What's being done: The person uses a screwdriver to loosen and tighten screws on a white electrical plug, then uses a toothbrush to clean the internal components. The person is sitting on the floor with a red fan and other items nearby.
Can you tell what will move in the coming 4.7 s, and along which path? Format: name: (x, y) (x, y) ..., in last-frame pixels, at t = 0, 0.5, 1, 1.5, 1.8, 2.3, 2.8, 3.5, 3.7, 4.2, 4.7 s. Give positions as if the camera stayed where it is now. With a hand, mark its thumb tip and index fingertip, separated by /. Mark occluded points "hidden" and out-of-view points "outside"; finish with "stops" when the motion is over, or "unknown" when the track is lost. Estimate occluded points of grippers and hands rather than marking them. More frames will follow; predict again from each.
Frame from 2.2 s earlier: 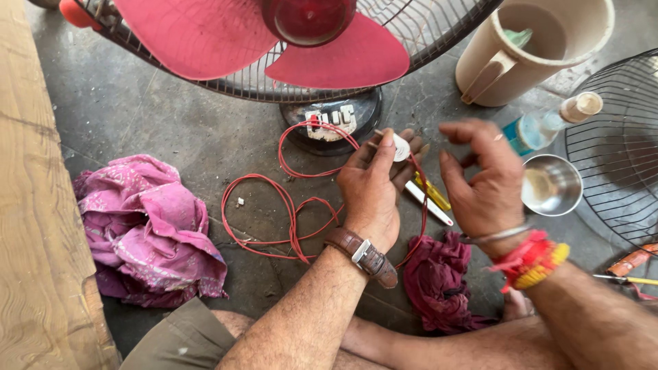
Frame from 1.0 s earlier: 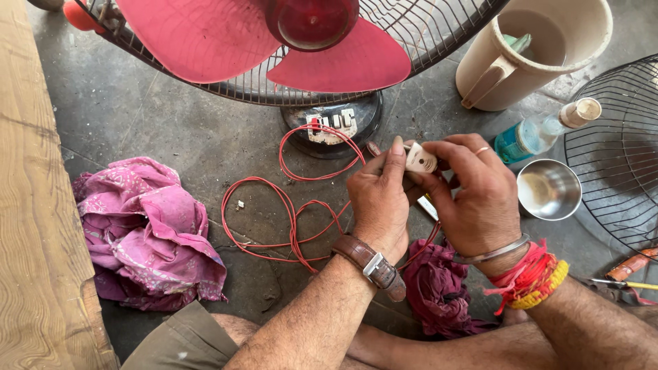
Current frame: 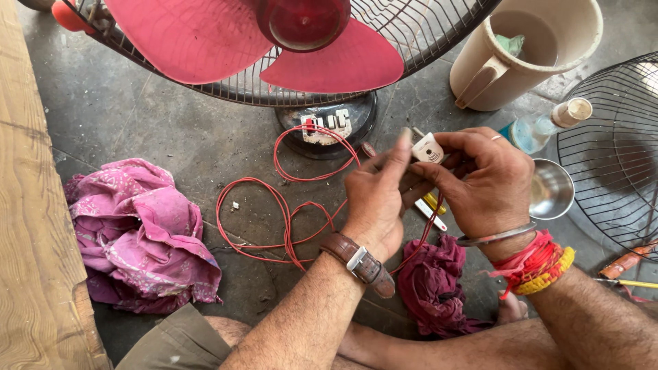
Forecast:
white two-pin plug on red cord: (428, 149) (417, 143) (396, 132) (395, 127) (403, 128) (408, 131) (410, 131) (401, 126) (403, 127) stops
yellow screwdriver: (433, 203) (433, 203) (425, 184) (491, 113) (492, 121) (486, 120) (484, 122) (479, 133) (476, 138) (473, 141) (455, 139)
left hand: (403, 141)/(416, 152) (411, 142)/(409, 137) (407, 139)/(401, 122) (408, 141)/(381, 120) (415, 144)/(393, 114) (421, 148)/(402, 121) (421, 148)/(404, 122) (413, 143)/(394, 119) (415, 143)/(395, 117) (413, 143)/(397, 120) (413, 146)/(397, 123)
right hand: (419, 166)/(435, 138) (418, 165)/(426, 142) (436, 197)/(441, 188) (493, 125)/(499, 110) (490, 125)/(502, 103) (487, 117)/(506, 99) (476, 122)/(495, 105) (462, 144)/(475, 127) (467, 155)/(469, 133) (464, 159)/(459, 140) (459, 158)/(453, 144)

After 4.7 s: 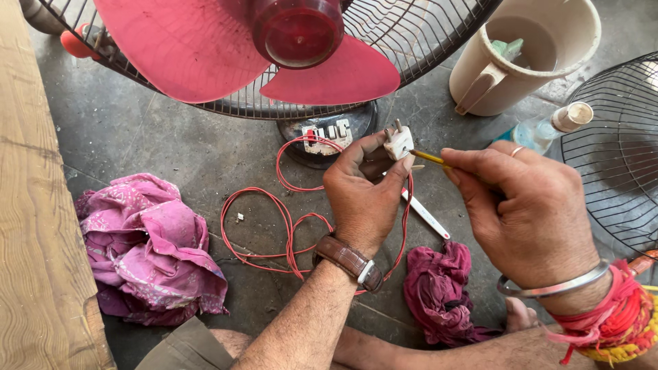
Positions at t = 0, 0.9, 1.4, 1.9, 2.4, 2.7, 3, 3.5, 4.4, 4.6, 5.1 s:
white two-pin plug on red cord: (399, 143) (403, 144) (407, 145) (404, 145) (403, 145) (405, 143) (405, 144) (409, 145) (409, 146) (407, 147) (415, 149)
yellow screwdriver: (440, 160) (451, 177) (432, 163) (426, 162) (429, 163) (435, 161) (430, 162) (429, 161) (443, 164) (430, 162) (440, 164)
left hand: (408, 158)/(392, 135) (410, 159)/(394, 136) (415, 162)/(398, 138) (412, 160)/(394, 137) (411, 159)/(394, 137) (413, 160)/(395, 137) (413, 160)/(397, 134) (416, 161)/(399, 136) (419, 162)/(403, 136) (416, 160)/(401, 136) (424, 166)/(410, 140)
right hand: (452, 171)/(445, 157) (438, 181)/(443, 160) (446, 177)/(442, 170) (441, 180)/(439, 168) (438, 178)/(438, 165) (443, 168)/(453, 158) (441, 180)/(439, 171) (443, 176)/(441, 166) (451, 168)/(455, 157) (445, 178)/(446, 167) (449, 174)/(456, 166)

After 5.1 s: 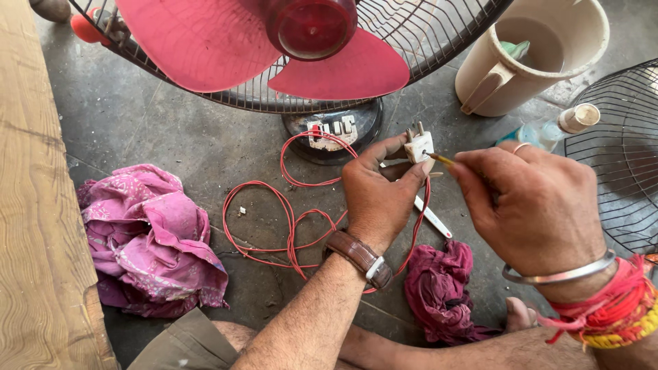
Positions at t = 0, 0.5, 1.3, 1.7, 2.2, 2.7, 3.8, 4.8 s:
white two-pin plug on red cord: (419, 147) (422, 147) (414, 147) (414, 148) (416, 150) (416, 149) (416, 153) (402, 151)
yellow screwdriver: (445, 160) (450, 161) (438, 160) (440, 161) (472, 172) (468, 173) (432, 160) (462, 186)
left hand: (428, 163)/(414, 137) (429, 166)/(416, 140) (424, 164)/(408, 139) (423, 162)/(410, 140) (425, 165)/(412, 143) (425, 164)/(412, 142) (403, 143)/(401, 151) (386, 137)/(403, 140)
right hand: (454, 171)/(461, 163) (460, 160)/(475, 161) (449, 177)/(451, 163) (452, 169)/(460, 163) (448, 173)/(464, 153) (455, 180)/(460, 156) (449, 179)/(449, 169) (446, 187)/(439, 174)

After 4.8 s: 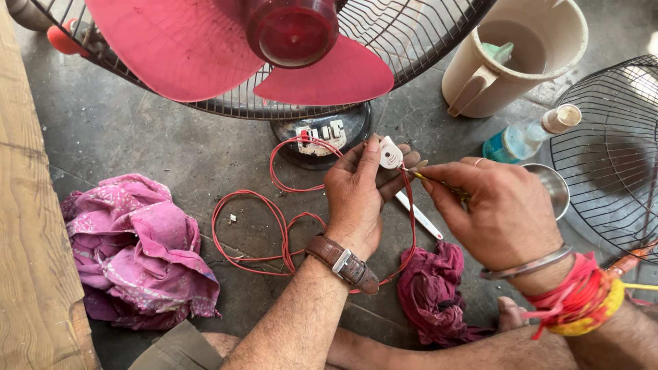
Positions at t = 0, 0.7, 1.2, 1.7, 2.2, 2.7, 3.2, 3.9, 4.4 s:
white two-pin plug on red cord: (389, 153) (385, 151) (390, 154) (390, 163) (390, 165) (396, 172) (400, 172) (397, 167) (407, 166)
yellow screwdriver: (447, 186) (421, 168) (422, 165) (412, 171) (428, 160) (429, 180) (424, 173) (432, 165) (427, 166)
left hand: (372, 140)/(389, 142) (366, 141)/(382, 141) (370, 142)/(389, 138) (382, 139)/(390, 148) (380, 139)/(394, 144) (390, 149)/(406, 150) (393, 152)/(404, 157) (388, 148)/(391, 157) (383, 149)/(399, 160)
right hand: (432, 188)/(425, 175) (429, 179)/(423, 172) (430, 174)/(431, 166) (414, 175)/(424, 172) (425, 171)/(432, 166) (411, 181)/(410, 166) (415, 179)/(410, 164) (404, 190)/(407, 156) (406, 183)/(406, 152)

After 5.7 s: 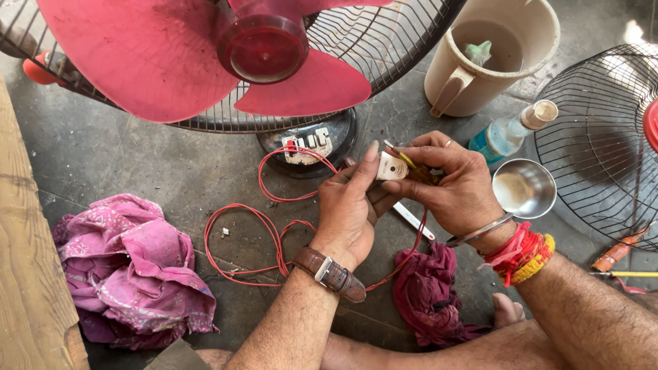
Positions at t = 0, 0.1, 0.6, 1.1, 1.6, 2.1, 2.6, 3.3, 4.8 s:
white two-pin plug on red cord: (392, 168) (392, 164) (390, 164) (391, 165) (416, 141) (422, 136) (423, 134) (399, 158) (371, 171)
yellow screwdriver: (412, 164) (413, 161) (423, 162) (432, 174) (450, 152) (458, 149) (456, 142) (431, 164) hidden
left hand: (370, 150)/(387, 157) (368, 152)/(386, 157) (368, 156)/(376, 147) (360, 153)/(381, 143) (349, 153)/(377, 142) (381, 167)/(383, 163) (408, 168)/(407, 139) (371, 151)/(391, 158) (342, 151)/(368, 160)
right hand: (389, 188)/(390, 153) (391, 186)/(392, 148) (395, 182)/(405, 158) (395, 179)/(421, 178) (415, 161)/(432, 153) (423, 154)/(438, 146) (425, 152)/(441, 143) (404, 176)/(418, 167) (398, 201)/(386, 172)

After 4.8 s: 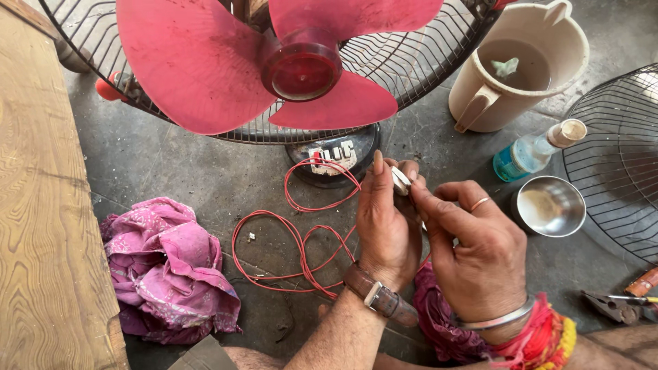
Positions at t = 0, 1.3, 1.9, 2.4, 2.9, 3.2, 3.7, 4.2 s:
white two-pin plug on red cord: (400, 181) (411, 179) (418, 171) (423, 165) (418, 174) (413, 173) stops
yellow screwdriver: hidden (441, 176) (449, 165) (455, 156) (459, 162) (464, 156) (448, 173) (467, 162)
white plug cover: hidden hidden (403, 188) (403, 193) (402, 203) (394, 201) stops
left hand: (372, 161)/(396, 170) (397, 163)/(418, 165) (394, 167)/(418, 161) (391, 160)/(419, 156) (404, 163)/(418, 170) (393, 161)/(404, 166) (389, 161)/(392, 165) (394, 167)/(396, 169)
right hand: (426, 210)/(415, 182) (420, 185)/(423, 173) (436, 171)/(436, 172) (441, 165)/(435, 169) (438, 172)/(431, 174) (442, 166)/(445, 171) (432, 185)/(427, 184) (444, 166)/(444, 163)

